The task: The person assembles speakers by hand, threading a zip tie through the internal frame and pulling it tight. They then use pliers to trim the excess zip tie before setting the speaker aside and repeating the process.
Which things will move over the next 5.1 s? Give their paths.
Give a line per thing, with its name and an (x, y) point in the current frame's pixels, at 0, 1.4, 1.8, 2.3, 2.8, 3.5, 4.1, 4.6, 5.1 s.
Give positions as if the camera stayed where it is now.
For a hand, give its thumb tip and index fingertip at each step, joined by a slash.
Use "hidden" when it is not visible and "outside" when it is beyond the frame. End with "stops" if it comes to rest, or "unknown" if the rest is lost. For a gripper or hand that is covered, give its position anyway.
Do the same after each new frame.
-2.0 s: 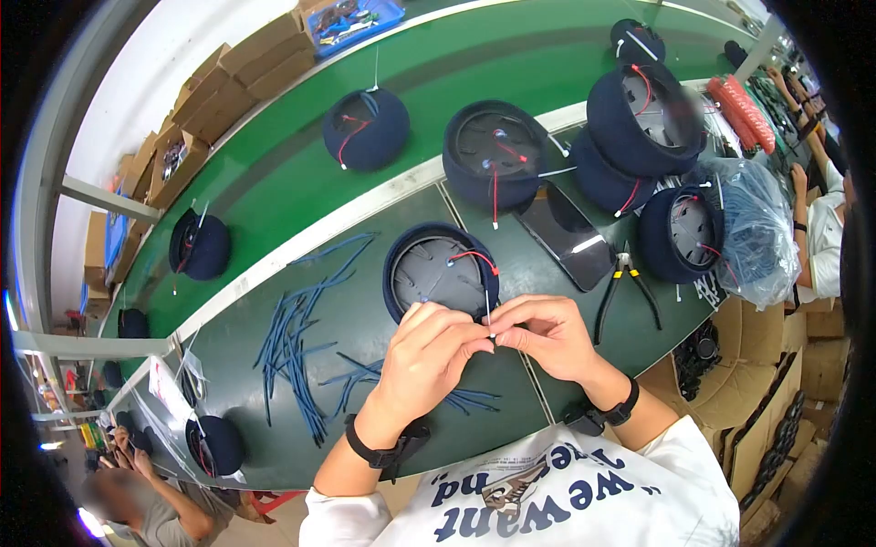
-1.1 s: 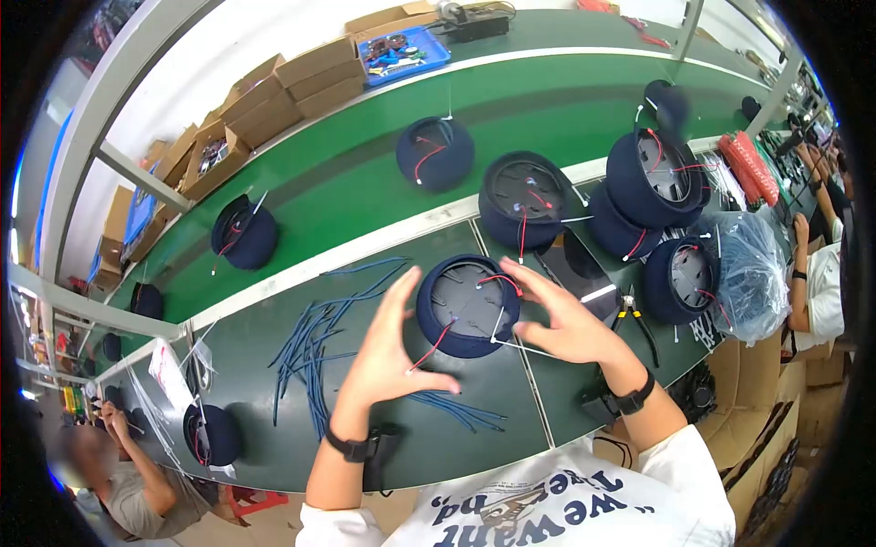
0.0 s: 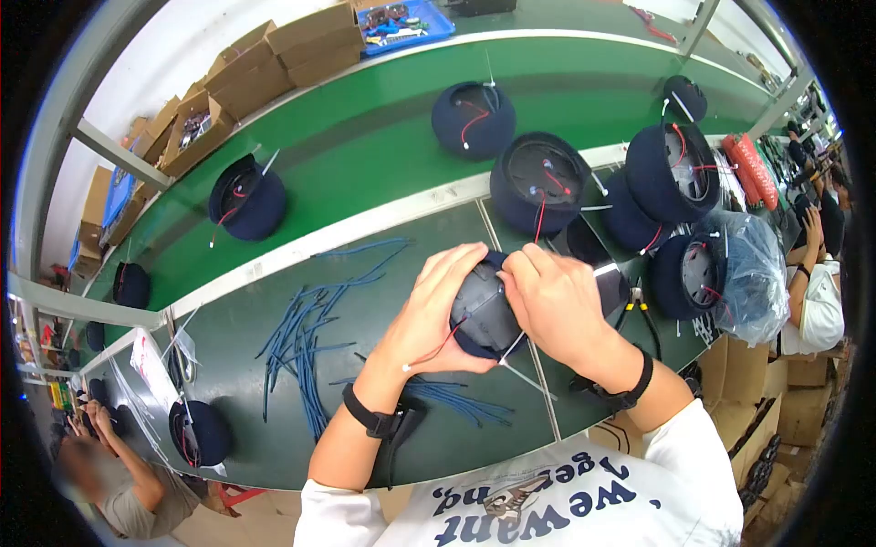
white zip tie: (526, 379) (573, 350) (558, 359) (542, 373) (542, 373) (542, 373) (528, 346) (532, 341) (547, 364)
left hand: (494, 357)/(487, 249) (516, 355)/(534, 333) (511, 360)/(524, 349) (419, 287)/(411, 277) (435, 280)/(431, 260) (398, 376)/(394, 366) (504, 354)/(519, 326) (501, 349)/(514, 333) (498, 358)/(460, 271)
right hand: (510, 277)/(515, 274) (557, 355)/(560, 355) (543, 362)/(548, 357) (543, 280)/(540, 274) (497, 265)/(508, 261) (551, 320)/(552, 315) (536, 353)/(543, 345) (540, 350)/(547, 341) (553, 337)/(557, 328)

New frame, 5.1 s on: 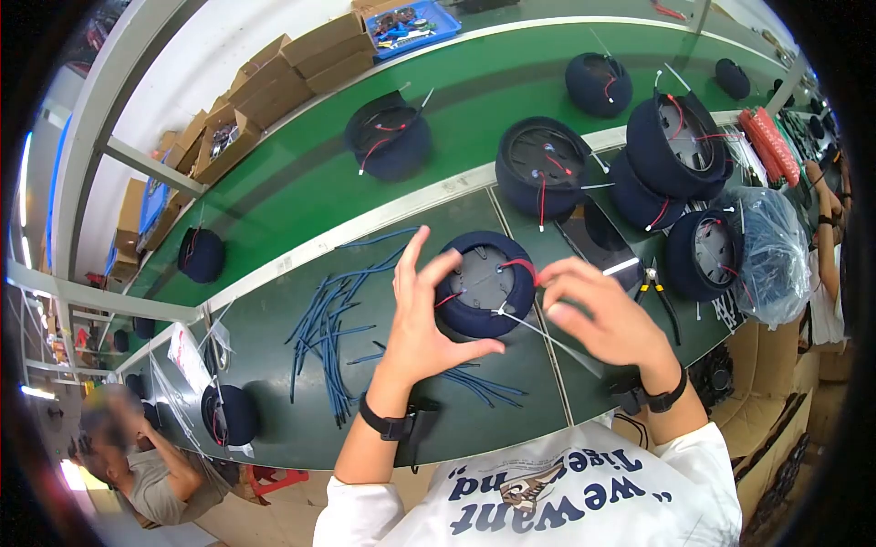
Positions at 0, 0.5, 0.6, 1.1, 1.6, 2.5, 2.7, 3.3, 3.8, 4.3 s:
navy fabric-covered round speaker: (483, 283) (483, 283) (483, 283) (483, 283) (483, 283) (496, 321) (505, 317) (495, 307) (488, 306) (482, 297)
short blue cord: hidden (409, 339) (407, 337) (471, 373) (508, 325) (581, 305) (561, 330) (548, 319) (536, 309) (520, 303)
white zip tie: (547, 341) (547, 341) (547, 341) (547, 341) (581, 329) (632, 309) (621, 312) (592, 281) (586, 264) (579, 256)
left hand: (500, 334)/(457, 249) (406, 347)/(401, 341) (401, 344)/(398, 336) (439, 379)/(443, 374) (492, 332)/(490, 328) (477, 389)/(490, 294) (497, 377)/(499, 296) (491, 344)/(501, 324) (484, 363)/(469, 306) (485, 353)/(483, 317)
right hand: (552, 312)/(557, 304) (522, 425)/(526, 421) (495, 419)/(498, 418) (510, 340)/(479, 328) (510, 328)/(502, 312) (537, 322)/(532, 308) (529, 331)/(532, 326) (525, 364)/(525, 344) (521, 342)/(522, 336) (520, 354)/(515, 336)

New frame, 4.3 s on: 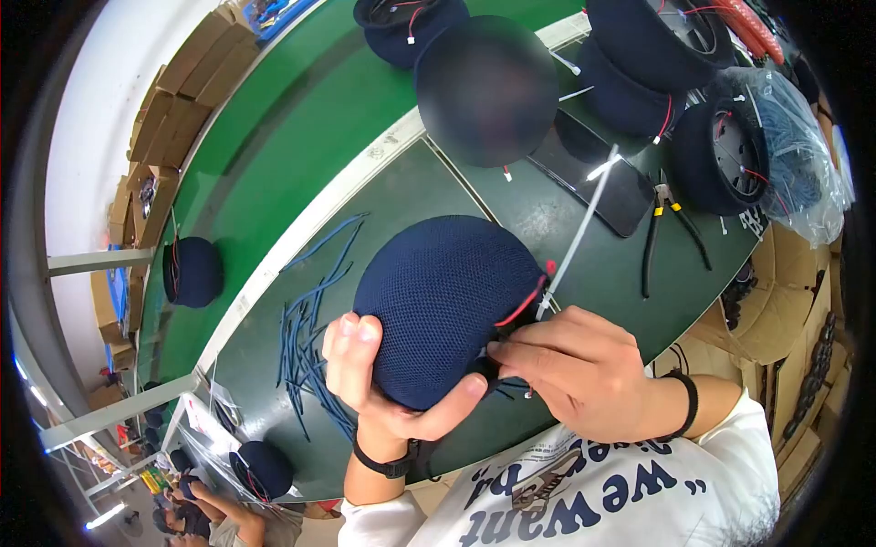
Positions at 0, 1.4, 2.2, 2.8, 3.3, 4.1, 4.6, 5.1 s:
navy fabric-covered round speaker: (449, 312) (485, 421) (391, 339) (285, 105) stops
navy fabric-covered round speaker: (408, 25) (408, 25) (408, 25) outside (370, 230) (371, 317) (369, 307) (365, 307)
short blue cord: (495, 364) outside (488, 388) (276, 74) stops
white zip tie: (579, 230) (663, 360) (554, 200) (294, 22) stops
white zip tie: hidden hidden hidden hidden (315, 105) (443, 364) (453, 340) (441, 348)
left hand: (478, 370)/(455, 350) (490, 404)/(524, 440) (443, 338)/(389, 353) (304, 194)/(222, 166) (332, 290)/(305, 294) (421, 415)/(430, 390) (441, 367)/(437, 359) (442, 367)/(429, 355)
right hand: (522, 369)/(508, 356) (553, 459)/(543, 439) (603, 359)/(590, 294) (472, 2)/outside (405, 342)/(379, 292) (474, 385)/(445, 378) (472, 358)/(460, 349) (461, 354)/(453, 345)

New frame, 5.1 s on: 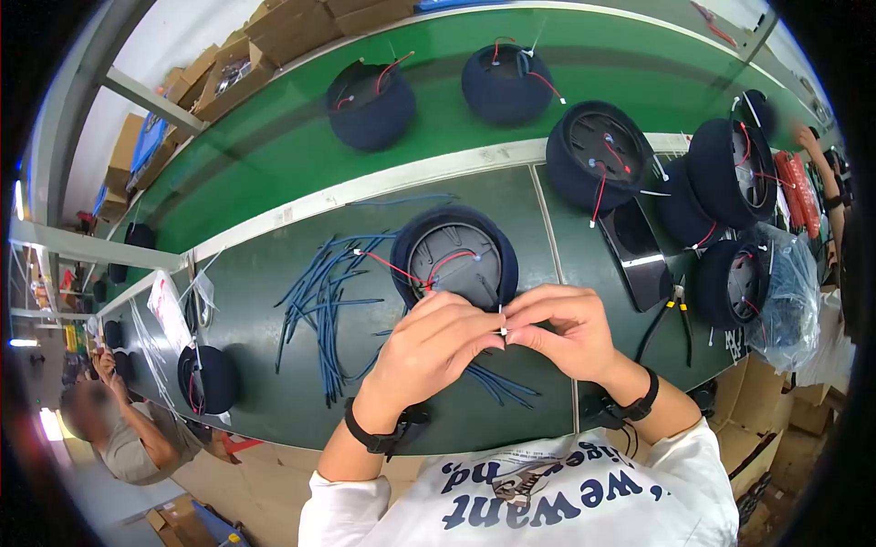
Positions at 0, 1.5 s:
left hand: (496, 339)/(496, 322) (477, 333)/(430, 211)
right hand: (512, 335)/(511, 325) (493, 332)/(515, 212)

